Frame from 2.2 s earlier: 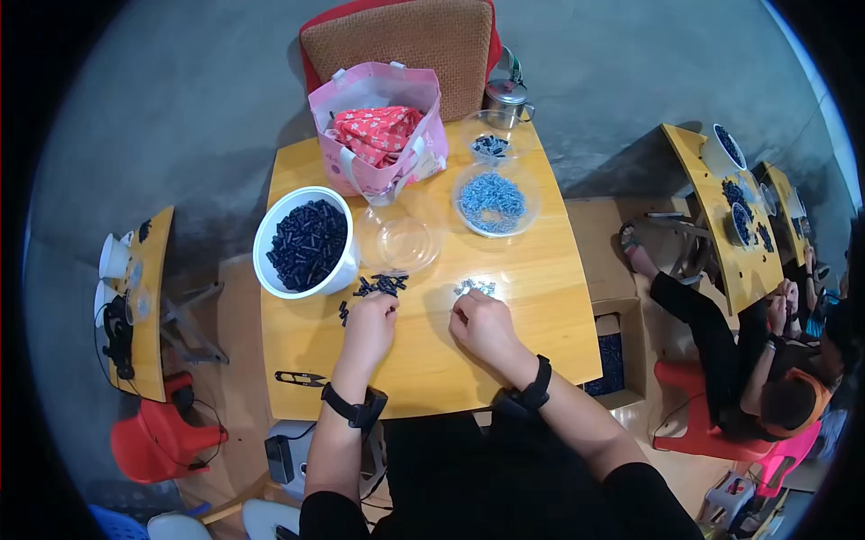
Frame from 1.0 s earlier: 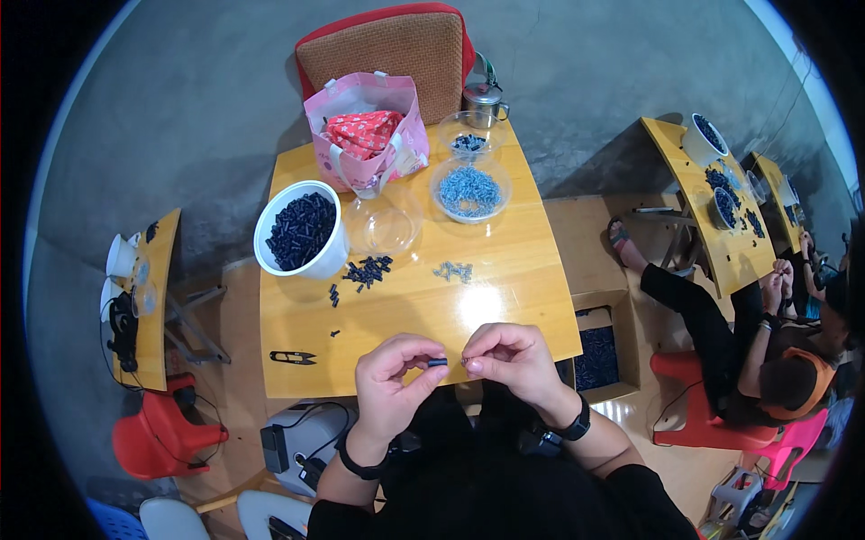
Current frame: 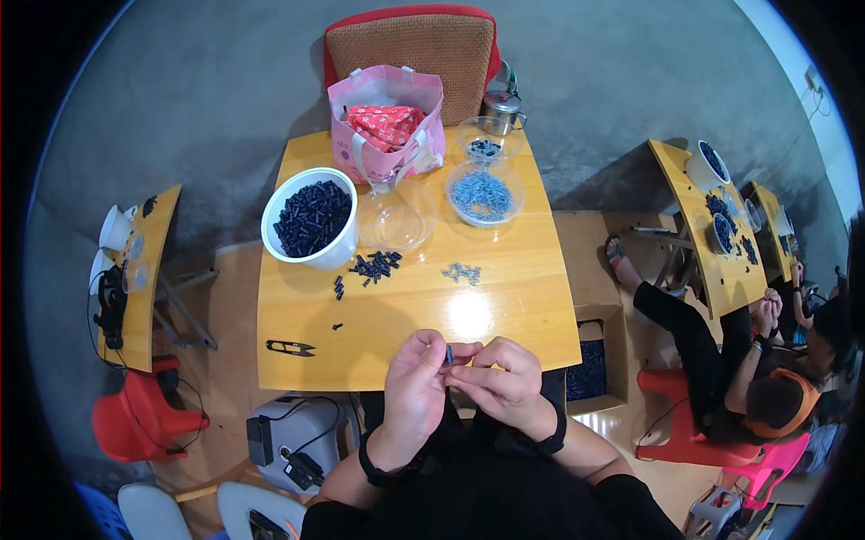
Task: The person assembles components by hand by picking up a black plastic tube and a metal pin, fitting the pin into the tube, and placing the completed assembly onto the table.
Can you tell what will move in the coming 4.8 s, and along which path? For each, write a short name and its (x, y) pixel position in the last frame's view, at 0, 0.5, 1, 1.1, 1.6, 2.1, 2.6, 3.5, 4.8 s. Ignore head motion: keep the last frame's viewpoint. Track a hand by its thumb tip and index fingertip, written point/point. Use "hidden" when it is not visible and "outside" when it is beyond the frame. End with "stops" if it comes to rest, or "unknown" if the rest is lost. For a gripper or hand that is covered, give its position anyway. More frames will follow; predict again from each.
black plastic tube: (449, 356) (457, 361) (428, 355) (410, 353) (338, 345) (360, 378) (474, 402) (534, 402) (558, 424)
small black plastic plug: hidden hidden hidden hidden hidden (390, 317) (486, 397) (540, 400) hidden
left hand: (433, 341)/(444, 342) (445, 351)/(457, 354) (418, 359)/(423, 354) (403, 357)/(406, 351) (337, 350)/(337, 341) (361, 377)/(358, 367) (468, 405)/(464, 391) (532, 408)/(531, 396) (543, 427)/(561, 416)
right hand: (452, 381)/(459, 372) (464, 374)/(471, 362) (432, 361)/(434, 347) (413, 359)/(413, 342) (376, 293)/(379, 291) (397, 313)/(398, 313) (494, 387)/(488, 388) (553, 392)/(541, 395) (581, 415)/(522, 425)

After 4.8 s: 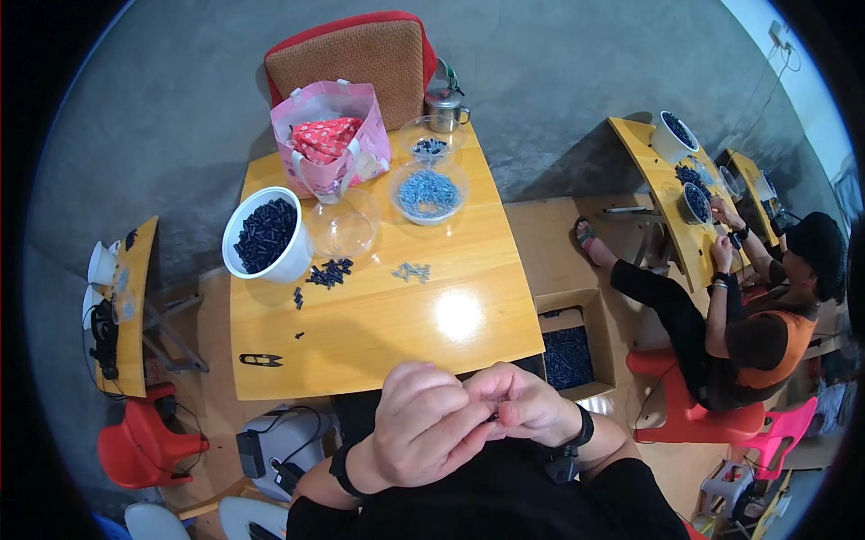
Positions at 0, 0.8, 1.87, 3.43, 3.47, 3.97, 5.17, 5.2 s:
black plastic tube: hidden hidden (335, 311) hidden hidden (392, 340) (409, 371) (409, 371)
small metal pin: hidden hidden hidden (426, 310) (425, 311) (431, 320) (414, 375) (413, 374)
left hand: (481, 422)/(490, 409) (305, 344)/(294, 338) (334, 315)/(331, 313) (412, 337)/(413, 331) (408, 335)/(409, 330) (407, 344)/(402, 332) (401, 375)/(406, 360) (402, 376)/(406, 361)
right hand: (511, 407)/(456, 420) (543, 320)/(550, 310) (407, 285)/(409, 284) (440, 305)/(433, 305) (439, 307)/(432, 307) (445, 314)/(440, 314) (421, 382)/(419, 375) (418, 383)/(417, 377)

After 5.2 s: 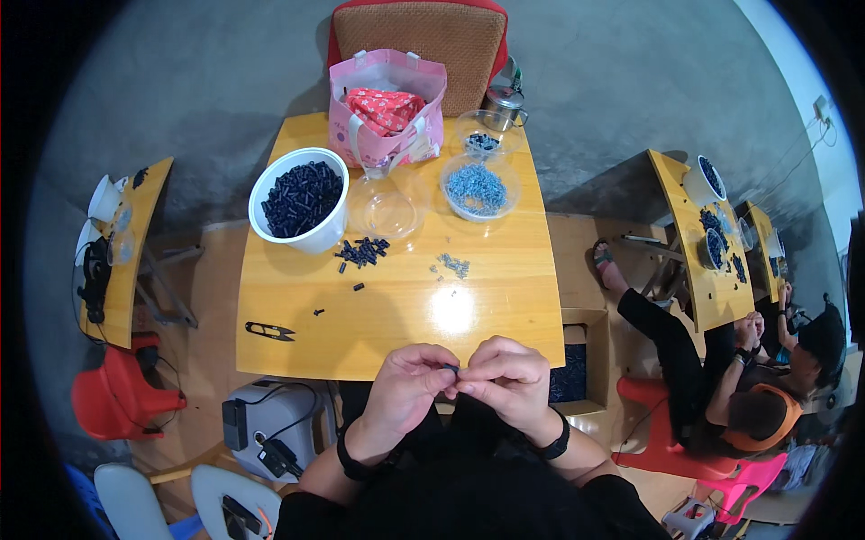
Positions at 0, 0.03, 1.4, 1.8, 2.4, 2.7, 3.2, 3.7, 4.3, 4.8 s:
black plastic tube: (451, 370) (451, 370) hidden (353, 365) (347, 358) (347, 351) (424, 367) (484, 389) (501, 400) (490, 403)
small black plastic plug: hidden hidden hidden hidden hidden hidden (455, 359) (500, 386) (510, 400) (500, 404)
small metal pin: (458, 375) (458, 374) hidden (357, 364) (351, 358) (352, 351) (429, 368) hidden hidden hidden
left hand: (442, 374)/(449, 359) (443, 375)/(450, 360) (393, 382)/(399, 375) (347, 367)/(349, 358) (344, 362)/(345, 352) (343, 356)/(346, 344) (415, 375)/(420, 357) (473, 396)/(479, 378) (495, 409)/(503, 389) (493, 411)/(494, 392)
right hand: (463, 383)/(464, 376) (461, 384)/(462, 378) (397, 388)/(410, 378) (370, 271)/(375, 267) (372, 270)/(374, 265) (378, 279)/(379, 274) (454, 365)/(455, 348) (500, 400)/(510, 380) (506, 417)/(519, 398) (500, 417)/(508, 405)

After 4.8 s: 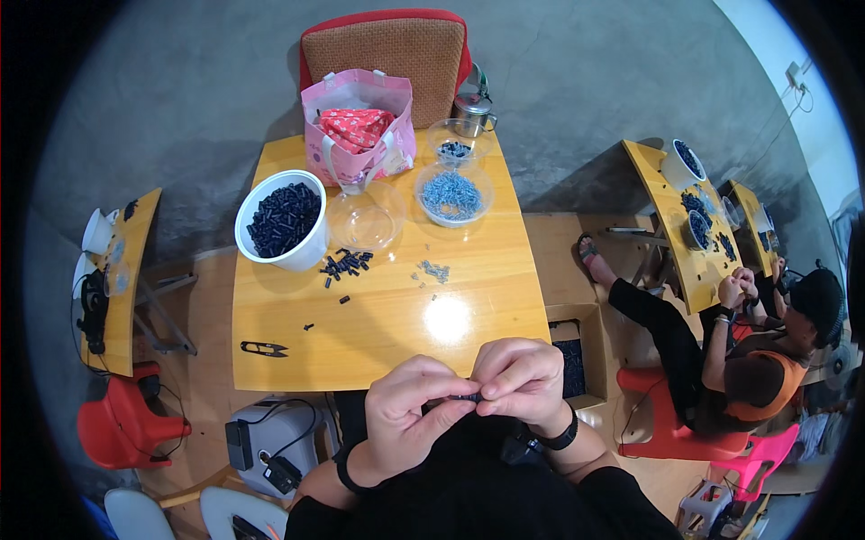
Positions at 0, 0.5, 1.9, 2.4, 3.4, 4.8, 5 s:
black plastic tube: (469, 397) (464, 398) (480, 408) (488, 405) hidden hidden hidden
black plastic tube: (345, 298) (345, 298) (345, 298) (345, 298) (345, 298) (451, 380) (423, 375)
left hand: (472, 404)/(471, 385) (472, 406)/(469, 387) (480, 412)/(479, 395) (482, 411)/(486, 395) (351, 350)/(347, 342) (444, 387)/(448, 372) (441, 399)/(451, 390)
right hand: (480, 410)/(486, 397) (479, 415)/(483, 399) (506, 410)/(456, 398) (507, 410)/(459, 387) (467, 316)/(468, 308) (461, 384)/(472, 374) (463, 399)/(472, 383)

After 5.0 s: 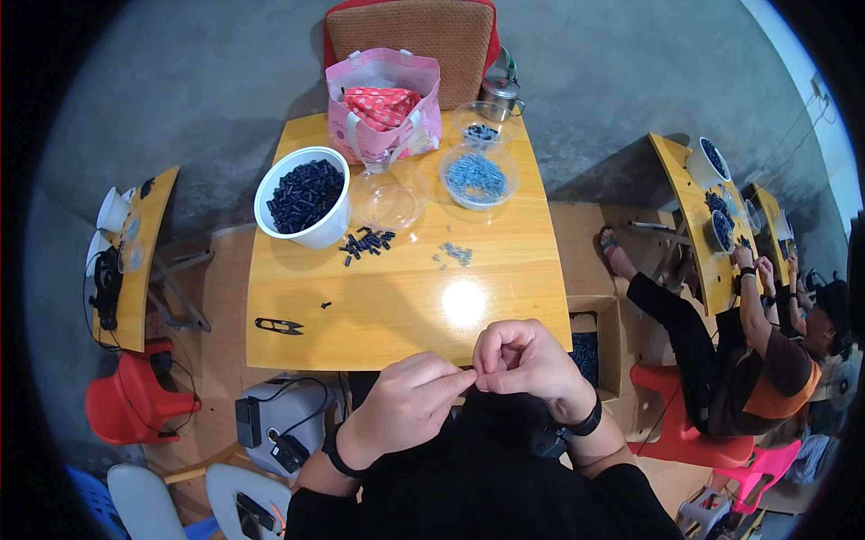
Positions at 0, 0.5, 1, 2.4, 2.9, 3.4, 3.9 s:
black plastic tube: (437, 354) (371, 337) (330, 324) (348, 335) (410, 375) (422, 384) (401, 379)
left hand: (459, 384)/(469, 375) (407, 373)/(409, 365) (346, 340)/(349, 327) (359, 347)/(359, 332) (413, 373)/(410, 362) (425, 383)/(422, 370) (408, 376)/(407, 366)
right hand: (481, 386)/(492, 369) (415, 368)/(422, 360) (387, 259)/(392, 254) (389, 293)/(391, 291) (437, 372)/(437, 364) (443, 379)/(452, 372) (428, 374)/(438, 366)

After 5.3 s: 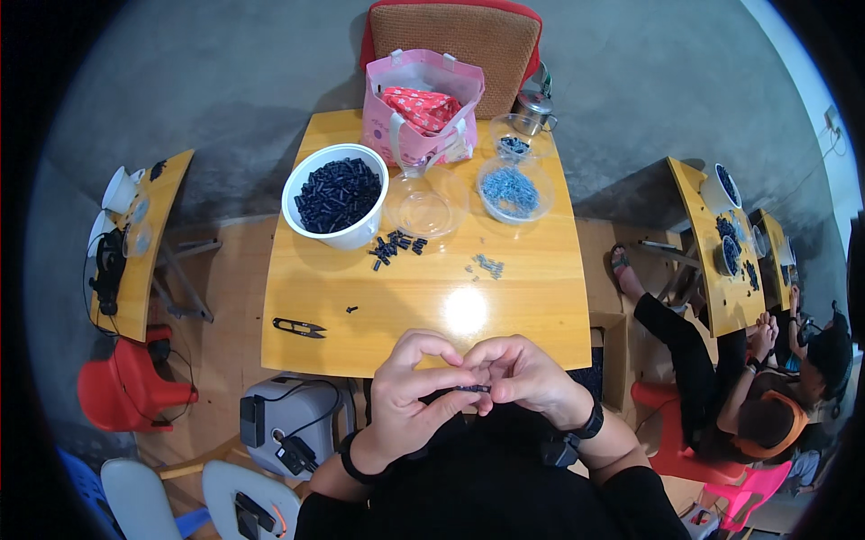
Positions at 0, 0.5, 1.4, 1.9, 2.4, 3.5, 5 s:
black plastic tube: (469, 389) (486, 401) hidden hidden hidden hidden hidden
black plastic tube: hidden hidden hidden hidden (388, 283) (457, 380) (355, 334)
left hand: (476, 393)/(473, 376) (498, 409)/(492, 390) (364, 331)/(362, 323) (369, 281)/(362, 274) (386, 292)/(383, 286) (455, 384)/(453, 373) (349, 341)/(350, 328)
right hand: (492, 387)/(471, 372) (507, 404)/(471, 394) (580, 325)/(586, 315) (476, 286)/(479, 284) (483, 285)/(483, 285) (466, 382)/(465, 364) (388, 274)/(392, 273)

